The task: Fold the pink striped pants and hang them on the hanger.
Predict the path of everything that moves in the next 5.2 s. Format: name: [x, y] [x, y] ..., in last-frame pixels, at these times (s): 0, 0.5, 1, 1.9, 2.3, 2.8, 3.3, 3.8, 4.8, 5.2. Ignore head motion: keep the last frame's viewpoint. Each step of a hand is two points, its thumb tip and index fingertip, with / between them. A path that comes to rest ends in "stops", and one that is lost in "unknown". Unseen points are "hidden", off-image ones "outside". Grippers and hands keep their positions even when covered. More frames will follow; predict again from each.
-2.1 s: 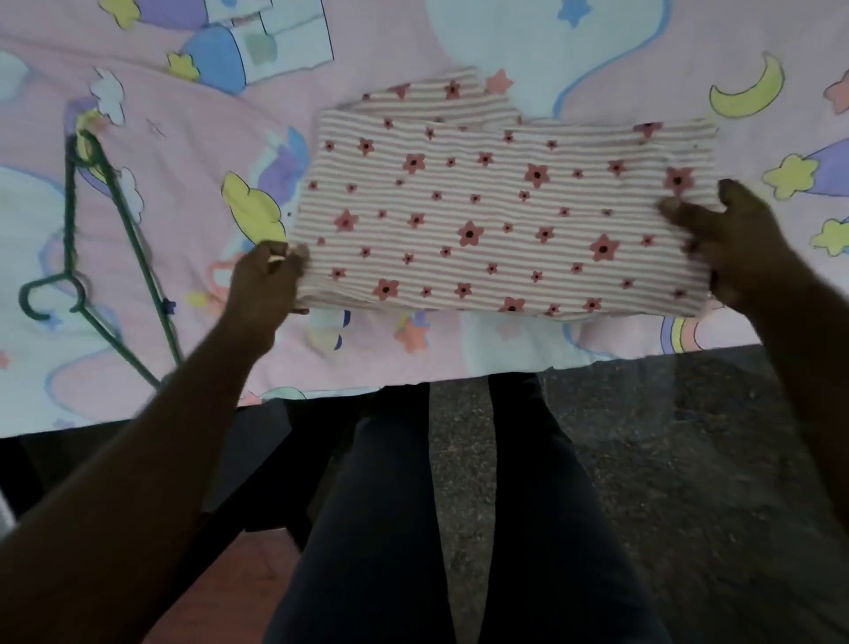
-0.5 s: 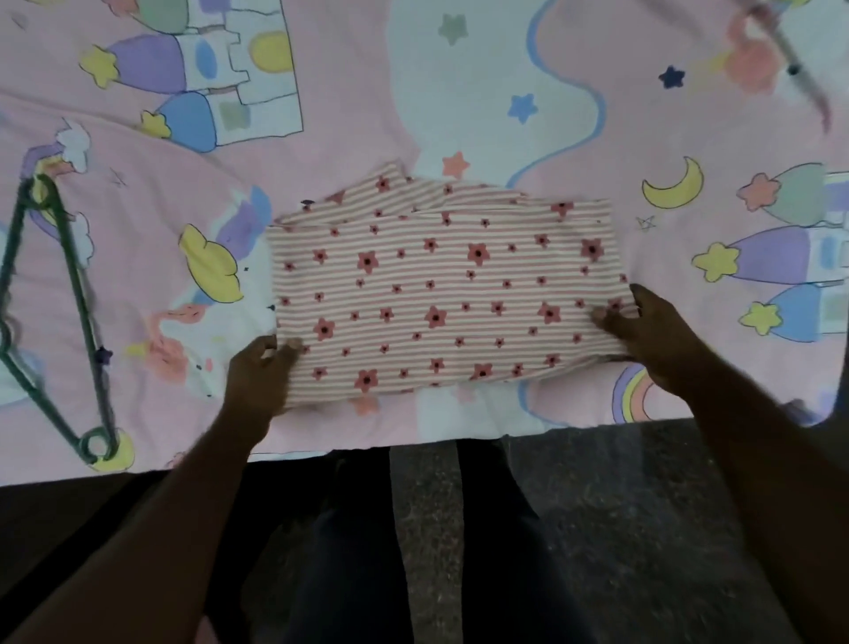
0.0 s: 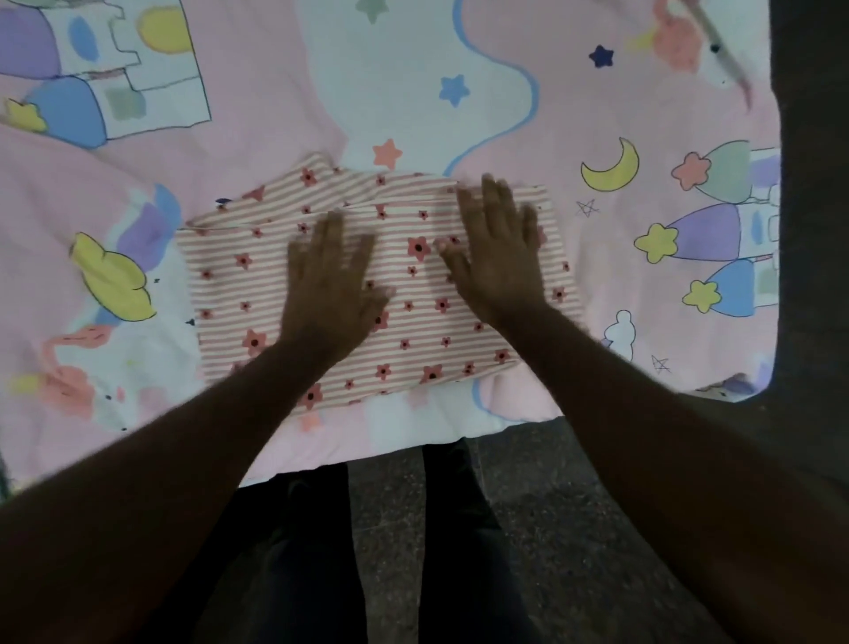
pink striped floral pants: [391, 285] [391, 285] [391, 285] [391, 285] [391, 285] [391, 285] [296, 279] [157, 338] stops
left hand: [385, 287]/[364, 238] [297, 259]/[263, 211] [278, 198]/[233, 158] [386, 362]/[372, 312] [336, 389]/[310, 345] [174, 297]/[168, 312] [228, 375]/[215, 382] [276, 306]/[244, 263] [224, 352]/[184, 330] [57, 414]/[65, 393]
right hand: [445, 240]/[466, 190] [502, 220]/[538, 172] [411, 239]/[430, 188] [425, 328]/[427, 279] [449, 333]/[452, 285] [270, 317]/[246, 266] [199, 310]/[188, 262] [304, 259]/[306, 209] [273, 380]/[252, 317] [245, 395]/[218, 302]

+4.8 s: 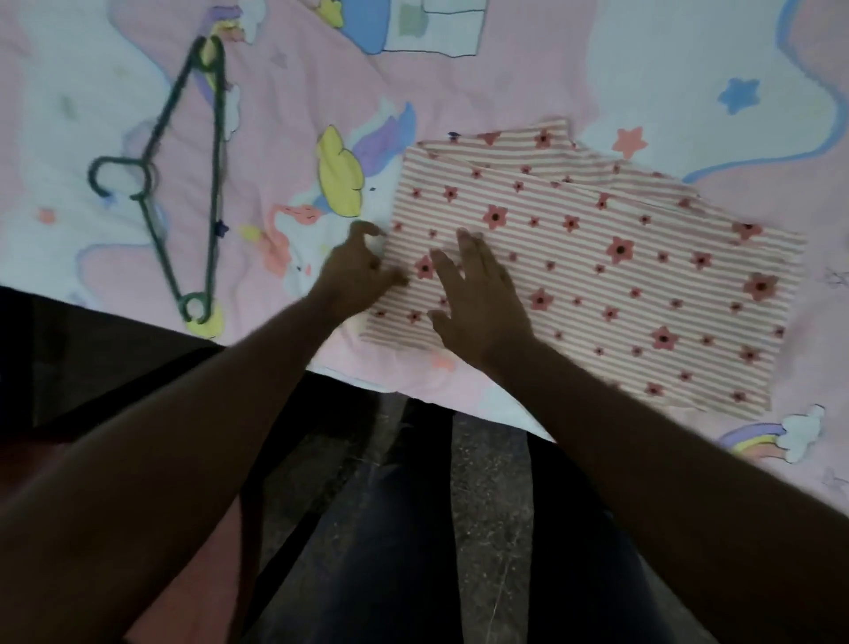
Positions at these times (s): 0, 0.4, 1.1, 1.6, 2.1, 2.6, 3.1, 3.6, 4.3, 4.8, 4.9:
pink striped floral pants: [577, 272] [577, 272] [577, 272] [577, 272] [577, 272] [577, 272] [586, 261] [637, 230] [679, 266] [658, 273] [660, 275]
green plastic hanger: [166, 179] [166, 179] [318, 213] [361, 234] [359, 230] [366, 231] [367, 227] [437, 219] [521, 244] [518, 255] [517, 256]
left hand: [401, 271]/[376, 239] [268, 265]/[277, 252] [355, 308]/[354, 298] [344, 272]/[324, 268] [343, 281]/[340, 281] [348, 272]/[345, 277] [351, 261]/[345, 272] [426, 263]/[421, 268] [503, 296]/[501, 286] [511, 307]/[503, 297] [512, 307]/[503, 298]
right hand: [435, 313]/[439, 250] [401, 315]/[414, 226] [414, 299]/[418, 234] [433, 227]/[436, 211] [427, 169]/[440, 183] [383, 203]/[404, 221] [402, 224]/[420, 210] [521, 220]/[515, 194] [808, 270]/[817, 264] [776, 329]/[763, 329] [782, 331]/[771, 327]

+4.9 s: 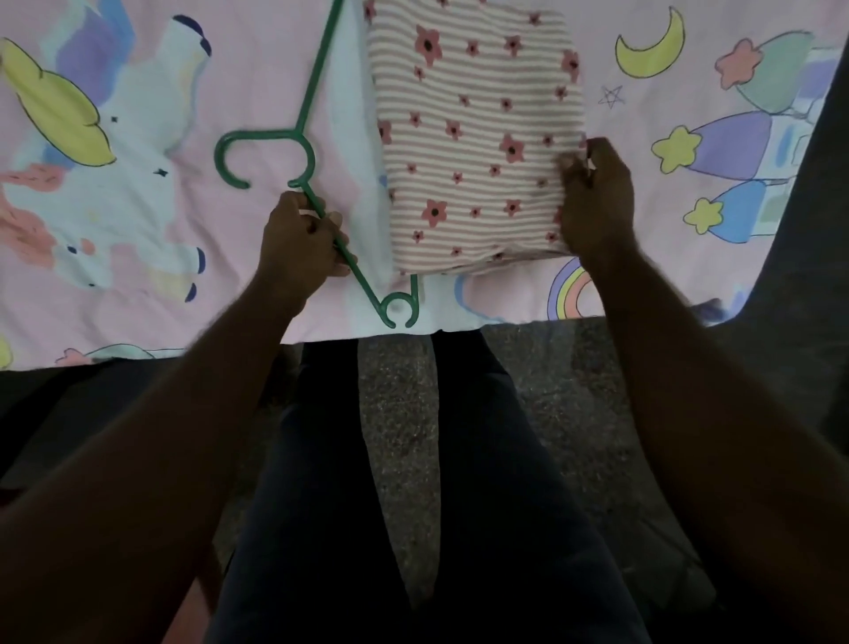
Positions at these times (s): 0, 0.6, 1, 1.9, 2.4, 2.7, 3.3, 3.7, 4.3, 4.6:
pink striped floral pants: [480, 139] [489, 144] [494, 141] [498, 136] [493, 140] [490, 141] stops
left hand: [331, 217]/[320, 211] [438, 263]/[401, 199] [440, 268]/[405, 189] [446, 210]/[404, 192] [437, 199]/[421, 190] [431, 167]/[398, 177] [315, 61]/[290, 51] [421, 92]/[413, 20] [455, 208]/[419, 151] [432, 213]/[382, 165]
right hand: [574, 162]/[568, 162] [577, 156]/[575, 168] [644, 144]/[595, 184] [606, 45]/[597, 78] [591, 160]/[584, 182] [597, 131]/[601, 135] [445, 118]/[465, 47] [446, 114]/[467, 44] [490, 175]/[519, 109] [493, 165]/[522, 99]

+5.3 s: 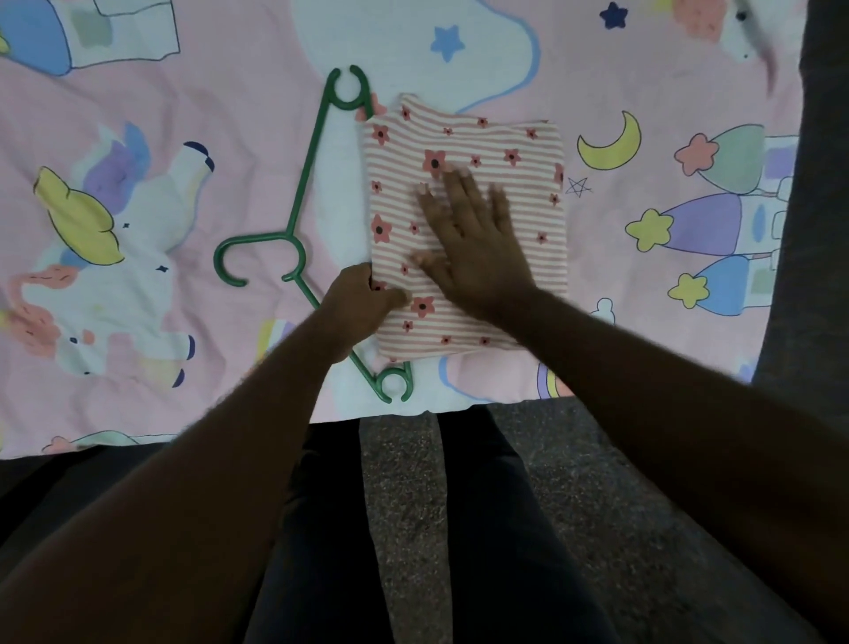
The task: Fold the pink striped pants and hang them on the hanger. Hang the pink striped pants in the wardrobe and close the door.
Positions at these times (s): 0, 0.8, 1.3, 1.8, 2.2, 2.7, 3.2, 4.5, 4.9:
green plastic hanger: [310, 252] [303, 119] hidden hidden hidden hidden hidden hidden hidden
left hand: [406, 296]/[405, 281] [413, 283]/[400, 253] unknown
right hand: [417, 248]/[430, 186] [485, 243]/[550, 137] unknown

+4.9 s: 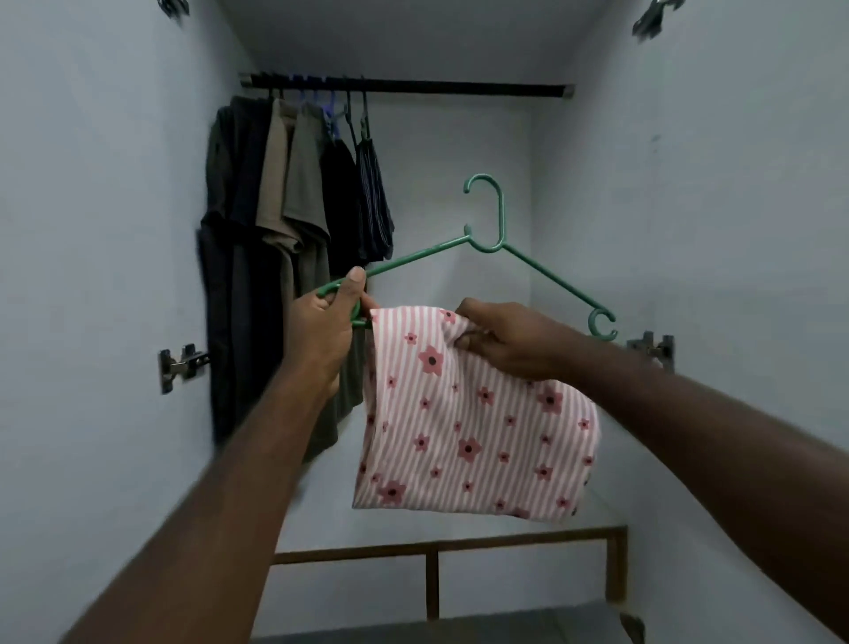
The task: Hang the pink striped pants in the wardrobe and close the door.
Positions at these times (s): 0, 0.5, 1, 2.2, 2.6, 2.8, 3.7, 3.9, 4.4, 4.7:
pink striped floral pants: [471, 414] [445, 372] [424, 339] [430, 237] [417, 207] [408, 191] [414, 207] [414, 207] [431, 202] [442, 199]
green plastic hanger: [483, 255] [456, 262] [429, 247] [447, 170] [429, 153] [422, 141] [424, 153] stops
left hand: [360, 269]/[376, 306] [370, 266]/[382, 290] [360, 255]/[375, 273] [395, 147]/[385, 134] [385, 119]/[371, 116] [388, 105]/[371, 98] [391, 164]/[386, 145] [390, 206]/[384, 192] [430, 231]/[413, 205] [420, 224]/[414, 227]
right hand: [455, 338]/[462, 332] [444, 317]/[436, 309] [481, 288]/[473, 292] [447, 210]/[448, 211] [432, 190]/[435, 192] [423, 175]/[423, 176] [431, 177]/[422, 193] [420, 221]/[433, 193] [452, 199]/[446, 202] [462, 196]/[455, 199]

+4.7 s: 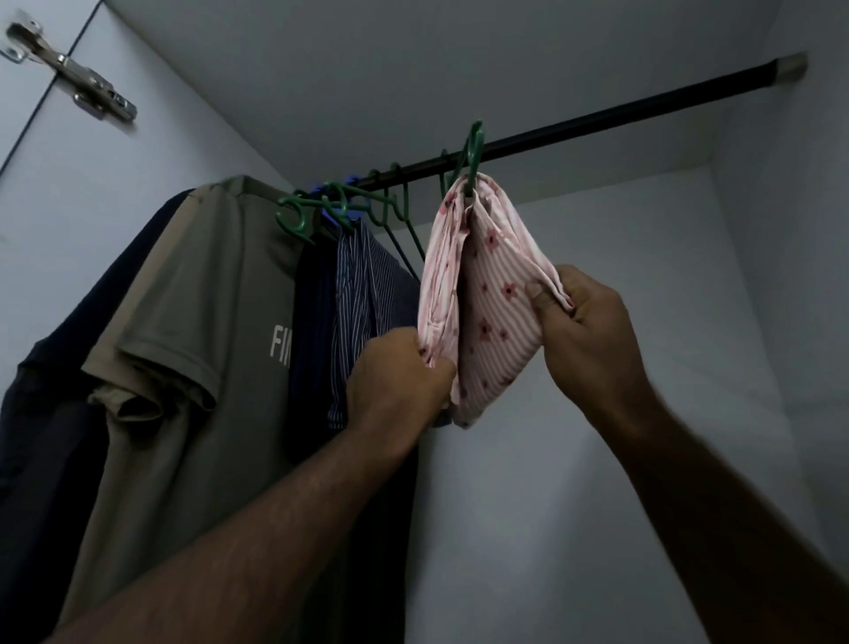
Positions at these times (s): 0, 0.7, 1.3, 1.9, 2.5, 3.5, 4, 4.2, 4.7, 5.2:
pink striped floral pants: [484, 295] [442, 295] [418, 286] [428, 312] [417, 304] [431, 340] [401, 325] [390, 329] [391, 307] [368, 300]
green plastic hanger: [467, 159] [467, 159] [467, 159] [442, 199] [425, 171] [441, 186] [395, 190] [386, 196] [382, 206] [382, 206]
left hand: [445, 355]/[428, 362] [432, 354]/[425, 355] [437, 331]/[436, 342] [375, 340]/[375, 325] [394, 314]/[373, 301] [407, 152]/[400, 190] [362, 164]/[350, 187] [349, 171]/[341, 205] [362, 293]/[322, 275] [354, 324]/[348, 315]
right hand: [534, 280]/[519, 292] [456, 357]/[445, 374] [418, 400]/[418, 354] [494, 390]/[492, 395] [459, 323]/[471, 329] [422, 245]/[436, 240] [375, 207]/[378, 231] [362, 219]/[368, 231] [321, 359]/[378, 295] [335, 371]/[349, 338]

